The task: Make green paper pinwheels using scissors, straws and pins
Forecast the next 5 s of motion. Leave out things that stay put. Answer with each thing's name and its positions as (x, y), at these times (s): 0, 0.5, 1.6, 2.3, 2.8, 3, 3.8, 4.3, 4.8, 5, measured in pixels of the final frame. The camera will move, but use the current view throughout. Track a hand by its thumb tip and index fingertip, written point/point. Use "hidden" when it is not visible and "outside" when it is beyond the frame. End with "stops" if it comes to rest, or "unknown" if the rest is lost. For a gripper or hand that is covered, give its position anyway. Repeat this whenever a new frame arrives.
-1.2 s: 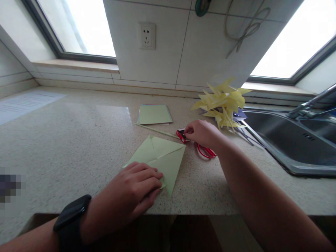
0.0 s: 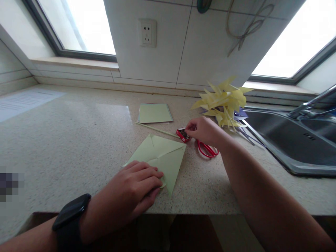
light green cut pinwheel paper: (158, 157) (157, 155) (158, 148) (156, 148) (156, 149) (156, 149) (161, 153) stops
small metal pin: (185, 130) (185, 126) (159, 155) (159, 155) (158, 160) stops
left hand: (159, 192)/(166, 189) (156, 183)/(163, 182) (153, 159)/(157, 157) (155, 164)/(158, 161) (155, 164)/(157, 162) (154, 164)/(157, 161) (152, 164)/(154, 165) stops
right hand: (187, 132)/(187, 133) (188, 127)/(187, 128) (163, 159)/(161, 159) (162, 159)/(163, 159) (161, 162)/(162, 159) (161, 164)/(161, 161) (186, 146)/(185, 144) (183, 147)/(177, 143) (183, 147)/(178, 147) (182, 149)/(179, 149)

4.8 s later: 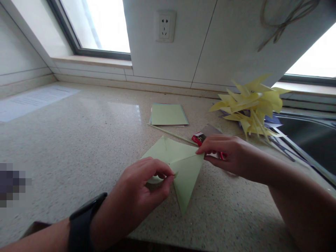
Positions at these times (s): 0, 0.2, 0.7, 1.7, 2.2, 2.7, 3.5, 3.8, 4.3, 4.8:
light green cut pinwheel paper: (174, 163) (175, 164) (179, 169) (178, 174) (179, 165) (178, 159) (178, 158) (177, 157) (178, 161) (179, 161)
small metal pin: (174, 175) (174, 175) (174, 174) (178, 181) (180, 185) (180, 185) (179, 185) (178, 182) (181, 186) (180, 187)
left hand: (169, 178)/(171, 182) (169, 179)/(171, 181) (168, 177)/(171, 178) (170, 184)/(177, 181) (174, 185)/(178, 188) (173, 183)/(177, 187) (175, 184)/(177, 186) (173, 183)/(175, 183) (175, 184)/(177, 177) (174, 185)/(178, 189)
right hand: (204, 159)/(198, 157) (204, 161)/(199, 161) (207, 179)/(202, 177) (190, 178)/(188, 175) (187, 180)/(190, 175) (189, 182)/(189, 183) (192, 187)/(189, 191) (191, 193)/(188, 191) (188, 190)/(190, 194) (187, 190)/(187, 195)

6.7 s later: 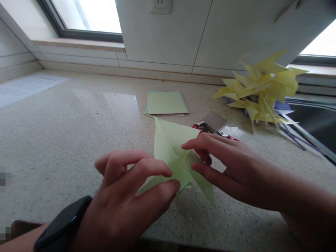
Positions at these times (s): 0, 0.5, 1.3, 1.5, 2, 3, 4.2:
light green cut pinwheel paper: (176, 156) (179, 154) (178, 154) (178, 154) (177, 152) (171, 146) (172, 150)
small metal pin: hidden hidden (180, 184) (180, 183) (182, 183) (177, 176) hidden
left hand: (163, 182)/(175, 188) (164, 182)/(175, 186) (165, 179)/(172, 181) (165, 178)/(171, 181) (170, 180)/(174, 172) (163, 171)/(168, 179) (163, 173)/(172, 173)
right hand: (194, 167)/(184, 154) (195, 170)/(198, 169) (188, 178)/(190, 184) (190, 184)/(188, 185) (189, 190)/(185, 190) (188, 170)/(186, 177) (209, 156)/(213, 146)

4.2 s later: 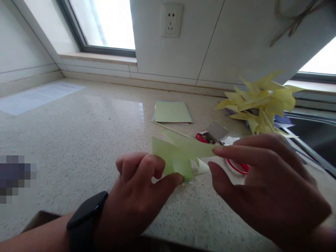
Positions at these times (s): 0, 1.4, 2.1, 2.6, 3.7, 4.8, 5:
light green cut pinwheel paper: (180, 156) (200, 147) (195, 153) (195, 155) (189, 148) (196, 153) (195, 153)
left hand: (170, 176)/(178, 177) (178, 163)/(182, 164) (182, 168)/(184, 170) (182, 170)/(184, 173) (184, 174)/(188, 175) (186, 174)/(185, 176) (186, 173)/(184, 175)

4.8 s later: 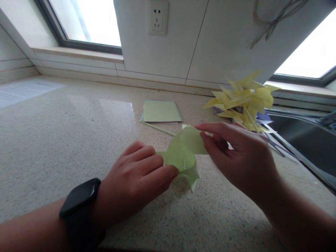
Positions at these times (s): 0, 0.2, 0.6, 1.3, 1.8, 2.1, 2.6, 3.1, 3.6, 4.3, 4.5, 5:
light green cut pinwheel paper: (183, 153) (182, 153) (181, 154) (176, 152) (174, 153) (172, 153) (170, 152) (170, 151) (171, 146) (175, 141) (170, 145) (169, 148)
left hand: (173, 175)/(172, 177) (173, 174)/(171, 176) (172, 171)/(172, 173) (173, 172)/(172, 175) (171, 172)/(171, 173) (171, 170)/(170, 171) (169, 170)/(169, 171) (170, 168)/(170, 168) (170, 166)/(169, 158) (166, 166)/(172, 146) (168, 165)/(171, 157) (167, 164)/(169, 165)
right hand: (204, 137)/(195, 132) (202, 140)/(195, 138) (204, 128)/(197, 137) (188, 149)/(190, 146) (185, 156)/(189, 153) (185, 158)/(189, 156) (184, 162)/(185, 156) (184, 166)/(185, 157) (188, 161)/(186, 155) (191, 155)/(190, 143) (189, 159)/(185, 147) (184, 162)/(185, 146)

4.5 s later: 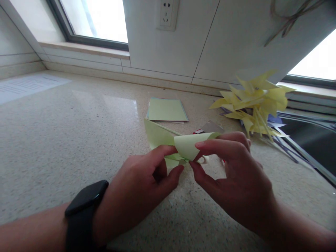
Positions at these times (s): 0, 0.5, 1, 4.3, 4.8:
light green cut pinwheel paper: (178, 146) (177, 149) (182, 150) (209, 170) (208, 174)
left hand: (175, 167)/(179, 158) (175, 165)/(177, 166) (175, 168)/(175, 171) (182, 188)/(195, 168) (180, 186)/(195, 176)
right hand: (198, 161)/(197, 149) (193, 164)/(197, 148) (192, 165)/(196, 146) unknown

